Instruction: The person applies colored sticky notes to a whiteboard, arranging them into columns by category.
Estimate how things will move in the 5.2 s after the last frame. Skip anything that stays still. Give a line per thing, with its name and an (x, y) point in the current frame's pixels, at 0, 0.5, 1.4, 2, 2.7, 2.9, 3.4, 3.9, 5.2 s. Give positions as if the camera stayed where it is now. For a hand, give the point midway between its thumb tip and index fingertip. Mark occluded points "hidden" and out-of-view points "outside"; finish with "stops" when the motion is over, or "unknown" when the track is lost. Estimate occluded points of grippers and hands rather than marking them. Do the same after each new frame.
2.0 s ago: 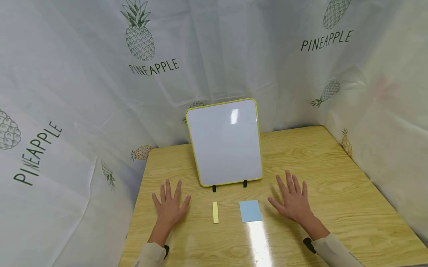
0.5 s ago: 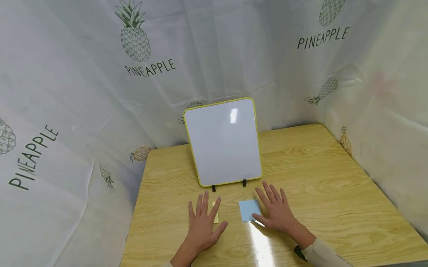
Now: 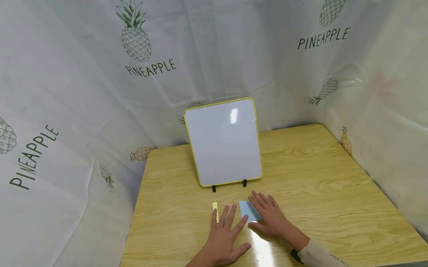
light blue square sticky note: (249, 211) (249, 211) (247, 208) (247, 205) (248, 202) (249, 201) (248, 196) (247, 185) (239, 175)
left hand: (250, 234) (256, 238) (259, 241) stops
right hand: (251, 214) (252, 219) (254, 216) (254, 213) (255, 204) (254, 202) (255, 196) (253, 187) (246, 172)

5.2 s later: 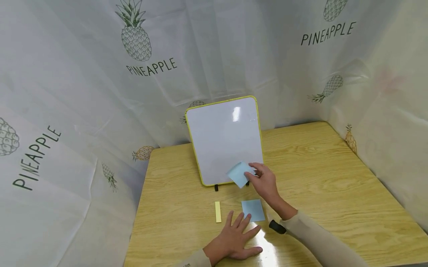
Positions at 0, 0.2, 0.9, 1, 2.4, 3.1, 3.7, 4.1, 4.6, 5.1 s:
light blue square sticky note: (241, 174) (237, 173) (219, 149) (217, 146) (209, 138) stops
left hand: (263, 242) (263, 241) (263, 230) (262, 230) (208, 182) (190, 130) (195, 130) stops
right hand: (249, 172) (246, 170) (229, 149) (227, 147) (216, 140) (216, 141) (216, 142) (216, 142) (218, 129) (210, 118)

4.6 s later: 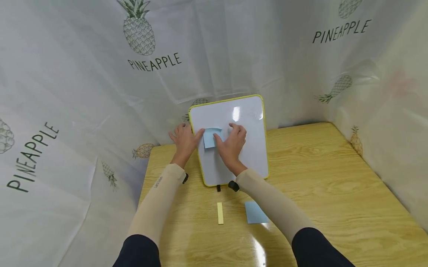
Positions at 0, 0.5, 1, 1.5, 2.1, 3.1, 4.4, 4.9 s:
left hand: (198, 129) (198, 129) (198, 130) (198, 130) (197, 129) (193, 156) unknown
right hand: (223, 129) (215, 117) unknown

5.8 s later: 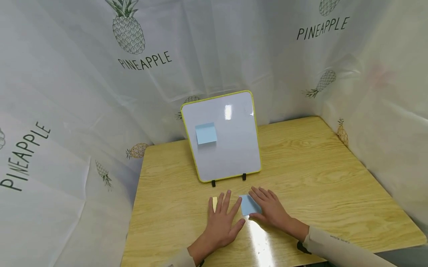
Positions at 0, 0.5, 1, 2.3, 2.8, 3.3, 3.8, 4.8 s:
light blue square sticky note: (250, 205) (250, 205) (250, 205) (248, 198) (248, 197) (248, 197) (248, 192) (249, 173)
left hand: (244, 212) (251, 221) (255, 225) (258, 229) (259, 226) unknown
right hand: (252, 207) (254, 212) (253, 211) (256, 205) (255, 204) (255, 202) (255, 193) (256, 175)

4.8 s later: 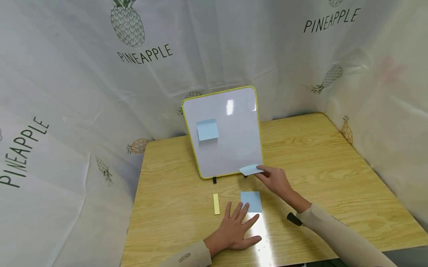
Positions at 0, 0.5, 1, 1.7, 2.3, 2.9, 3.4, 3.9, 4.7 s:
light blue square sticky note: (251, 171) (245, 172) (235, 166) (221, 158) (216, 157) (212, 155) stops
right hand: (258, 173) (255, 164) (243, 163) (231, 161) (225, 159) (220, 157) stops

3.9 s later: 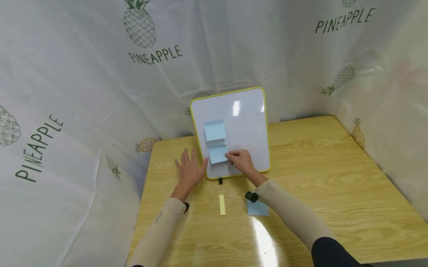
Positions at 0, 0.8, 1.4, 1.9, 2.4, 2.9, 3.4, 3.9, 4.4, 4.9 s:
left hand: (200, 155) (201, 141) (202, 143) (202, 143) (203, 143) (203, 143) (202, 143) (202, 143) (201, 142) (197, 152)
right hand: (226, 157) (227, 157) (228, 157) (230, 141) (221, 137) (221, 136) (231, 134) (236, 133) (235, 136) (230, 154)

